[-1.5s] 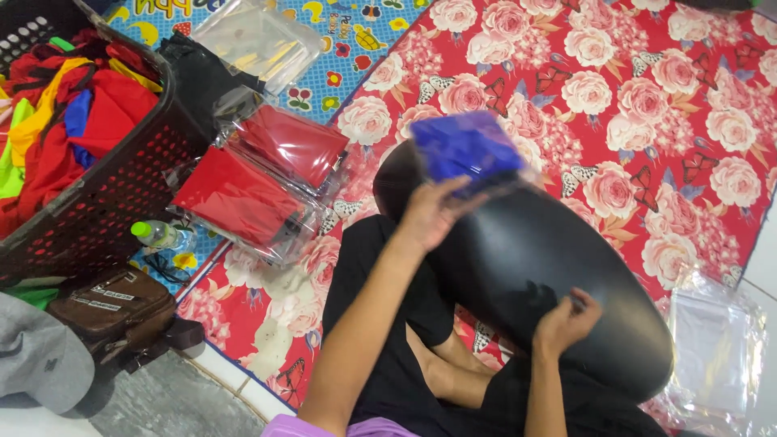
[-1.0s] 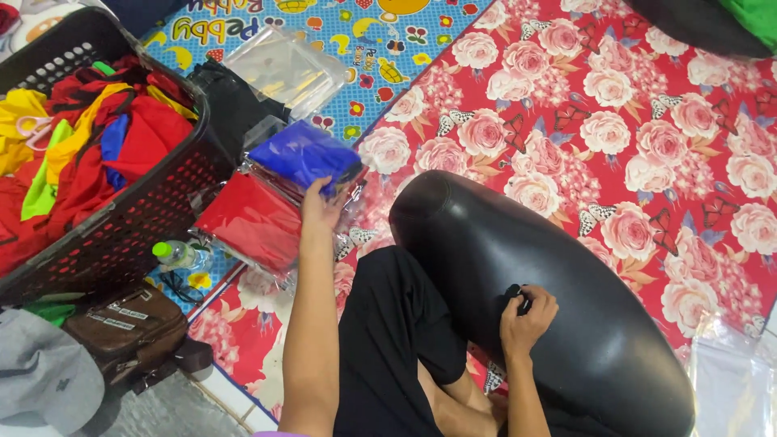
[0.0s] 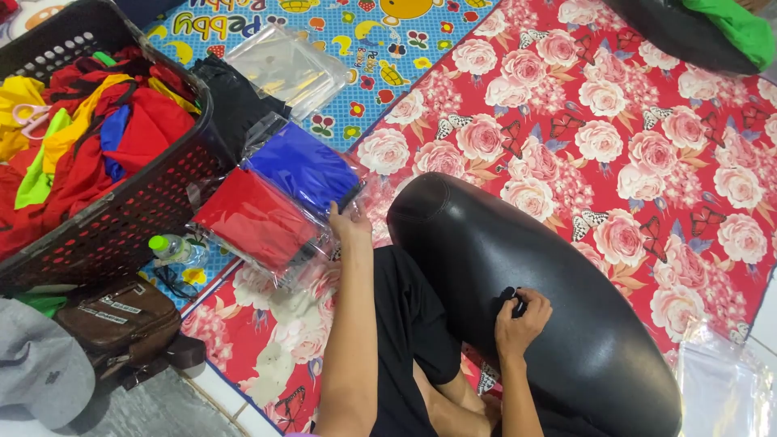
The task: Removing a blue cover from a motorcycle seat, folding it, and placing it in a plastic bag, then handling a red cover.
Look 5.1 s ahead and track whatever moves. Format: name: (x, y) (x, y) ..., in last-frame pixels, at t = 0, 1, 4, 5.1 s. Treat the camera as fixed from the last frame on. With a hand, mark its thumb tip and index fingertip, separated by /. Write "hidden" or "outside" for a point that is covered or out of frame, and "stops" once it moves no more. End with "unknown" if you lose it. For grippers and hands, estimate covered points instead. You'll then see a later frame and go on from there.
folded blue seat cover in clear plastic bag: (303, 170) (327, 176) stops
left hand: (332, 201)/(338, 203) (433, 241)/(434, 222) (422, 258)/(431, 239) (430, 257)/(437, 244)
right hand: (519, 301)/(519, 294) (519, 296)/(525, 289) outside unknown

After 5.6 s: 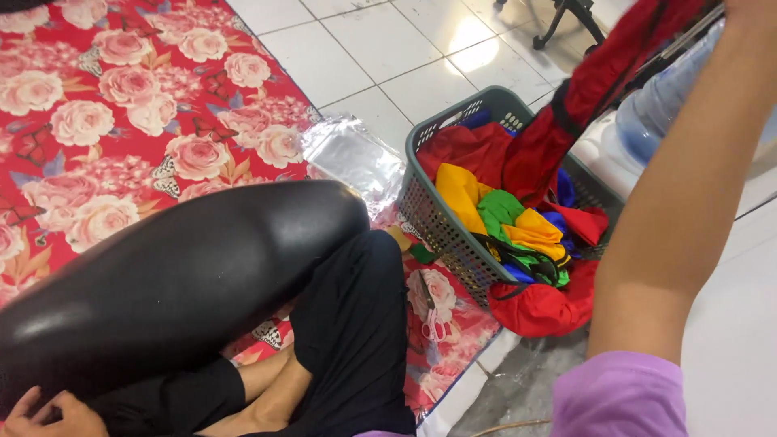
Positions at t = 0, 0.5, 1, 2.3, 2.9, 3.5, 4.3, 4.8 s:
red seat cover with black elastic trim: hidden (299, 121) outside (58, 265) (121, 296) (107, 291) (124, 277) (129, 271)
left hand: (60, 405)/(35, 392) (266, 210)/(239, 185) outside outside outside (137, 267)/(118, 243) (138, 259)/(151, 275) (148, 267)/(147, 264)

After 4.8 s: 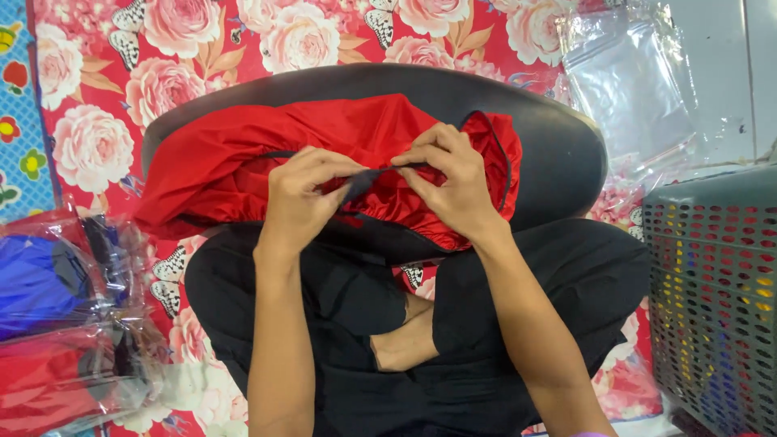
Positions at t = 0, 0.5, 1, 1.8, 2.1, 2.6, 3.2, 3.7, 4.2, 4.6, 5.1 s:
red seat cover with black elastic trim: (340, 168) (349, 165) (368, 165) (357, 167) (346, 166) (346, 168) (364, 161) (368, 156) (350, 161) (363, 154) (345, 168)
left hand: (361, 173)/(364, 173) (351, 165)/(356, 160) (352, 155)/(361, 156) (276, 150)/(276, 152) (338, 155)/(335, 149) (312, 157)/(320, 164) (326, 153)/(347, 145) (388, 172)/(396, 165) (314, 161)/(327, 164) (296, 150)/(305, 150) (310, 154)/(318, 170)
right hand: (399, 166)/(393, 160) (415, 162)/(416, 174) (412, 150)/(412, 160) (524, 123)/(509, 142) (463, 134)/(470, 139) (433, 155)/(428, 161) (423, 145)/(417, 140) (421, 164)/(416, 169) (476, 127)/(468, 137) (503, 104)/(500, 109) (442, 146)/(435, 163)

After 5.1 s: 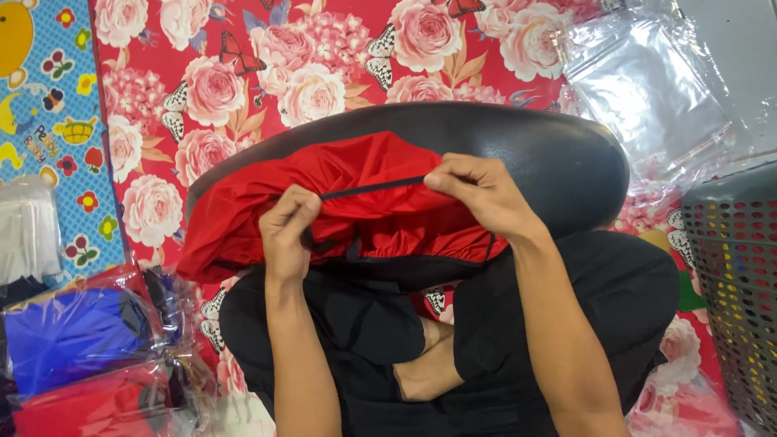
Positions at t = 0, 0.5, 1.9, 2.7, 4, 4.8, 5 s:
red seat cover with black elastic trim: (342, 206) (343, 207) (311, 217) (315, 216) (375, 226) (379, 188) (407, 174)
left hand: (313, 197)/(322, 211) (335, 202)/(342, 192) (312, 209)/(309, 203) (313, 206)/(312, 205) unknown
right hand: (428, 177)/(424, 193) (415, 179)/(406, 174) (406, 175)/(404, 174) (411, 178)/(403, 170) (468, 138)/(474, 137) (534, 154)/(524, 155) (613, 130)/(595, 137)

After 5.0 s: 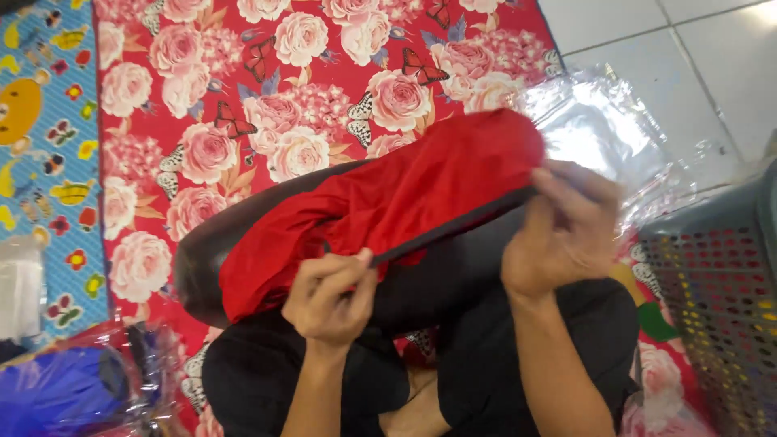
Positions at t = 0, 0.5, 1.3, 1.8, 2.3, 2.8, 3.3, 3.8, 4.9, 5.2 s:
red seat cover with black elastic trim: (376, 212) (330, 225) (337, 227) (336, 226) (332, 227) (323, 229) (335, 220) (372, 222) (369, 225) (370, 218)
left hand: (359, 244)/(358, 258) (273, 223)/(277, 227) (313, 232)/(316, 236) (291, 225)/(297, 239) (331, 256)/(313, 232) (307, 232)/(312, 241) (284, 233)/(288, 241) (298, 230)/(303, 233) (297, 235)/(306, 233) (350, 254)/(328, 227)
right hand: (541, 170)/(525, 176) (399, 194)/(399, 208) (402, 222)/(397, 221) (410, 203)/(407, 214) (399, 199)/(397, 211) (378, 212)/(382, 220) (421, 184)/(424, 189) (449, 171)/(449, 174) (400, 200)/(389, 200) (380, 212)/(379, 221)

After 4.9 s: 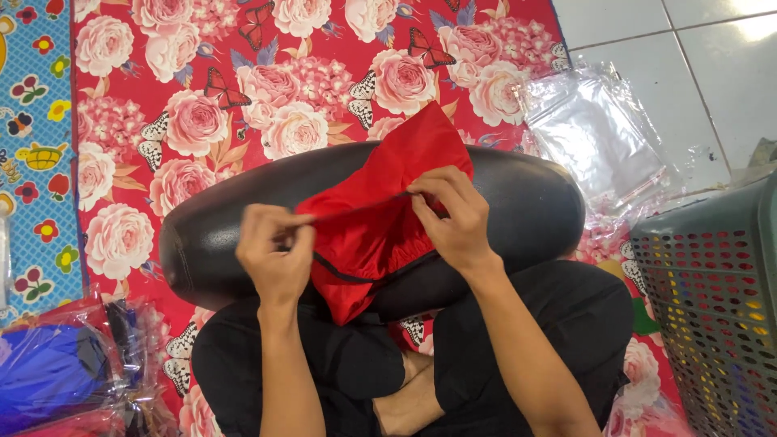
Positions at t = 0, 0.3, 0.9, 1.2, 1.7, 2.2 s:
red seat cover with black elastic trim: (382, 212) (387, 205) (365, 217) (383, 213) (379, 212) (373, 221)
left hand: (304, 220)/(315, 218) (363, 241)/(343, 213) (292, 212)/(295, 221) (291, 215)/(299, 223) (326, 226)/(330, 221) (279, 220)/(284, 235)
right hand: (415, 189)/(406, 188) (398, 200)/(396, 209) (411, 182)/(410, 191) (461, 166)/(459, 166) (396, 199)/(393, 207) (415, 194)/(424, 214)

